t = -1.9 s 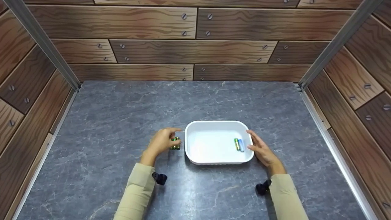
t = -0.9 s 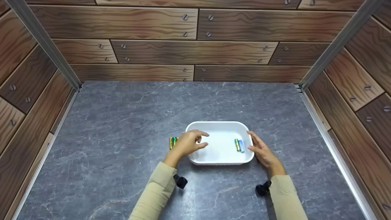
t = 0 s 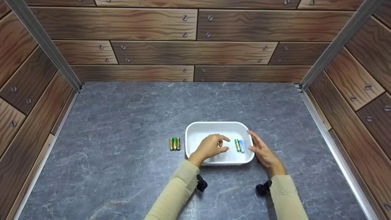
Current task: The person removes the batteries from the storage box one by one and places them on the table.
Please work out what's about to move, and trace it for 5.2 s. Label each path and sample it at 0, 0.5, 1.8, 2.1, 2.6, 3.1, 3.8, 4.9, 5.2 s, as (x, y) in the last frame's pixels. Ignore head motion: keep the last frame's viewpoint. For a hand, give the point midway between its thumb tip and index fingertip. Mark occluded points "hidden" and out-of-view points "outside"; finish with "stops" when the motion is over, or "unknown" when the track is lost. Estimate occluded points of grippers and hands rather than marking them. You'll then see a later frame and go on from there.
green and gold battery: (237, 145) (237, 145) (235, 147) (234, 146) (237, 143) (236, 142) (230, 138) (216, 138) (211, 138)
left hand: (234, 147) (239, 146) (241, 151) (242, 149) (242, 147) (242, 145) (237, 141) (223, 140) (218, 140)

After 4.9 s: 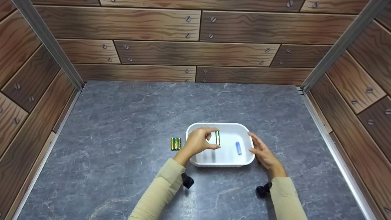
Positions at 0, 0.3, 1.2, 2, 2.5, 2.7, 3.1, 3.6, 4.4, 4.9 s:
green and gold battery: (218, 138) (212, 138) (192, 139) (178, 141) (173, 143) (171, 144) stops
left hand: (225, 141) (219, 141) (200, 142) (186, 144) (182, 146) (180, 147) (178, 147) (178, 147) (178, 144) (184, 142)

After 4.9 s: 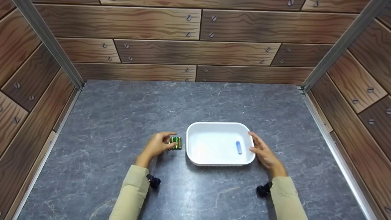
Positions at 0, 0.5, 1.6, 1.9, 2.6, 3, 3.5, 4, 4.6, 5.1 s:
left hand: (184, 141) (195, 141) (214, 143) (220, 143) (233, 145) (237, 146) (243, 148) stops

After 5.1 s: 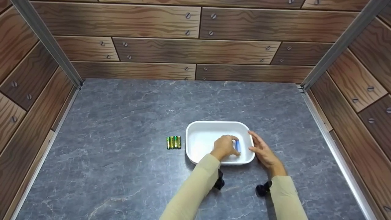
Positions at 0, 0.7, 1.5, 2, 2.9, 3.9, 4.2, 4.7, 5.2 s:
blue battery: (238, 146) (240, 142) (235, 139) (228, 141) (214, 140) (196, 139) (191, 138) (182, 138) (172, 140)
left hand: (243, 149) (245, 145) (242, 142) (234, 144) (221, 144) (204, 141) (199, 140) (191, 141) (180, 142)

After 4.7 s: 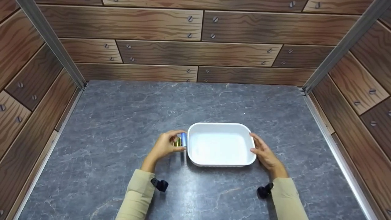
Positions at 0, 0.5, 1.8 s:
blue battery: (184, 139) (174, 141) (167, 143)
left hand: (192, 143) (182, 144) (174, 146)

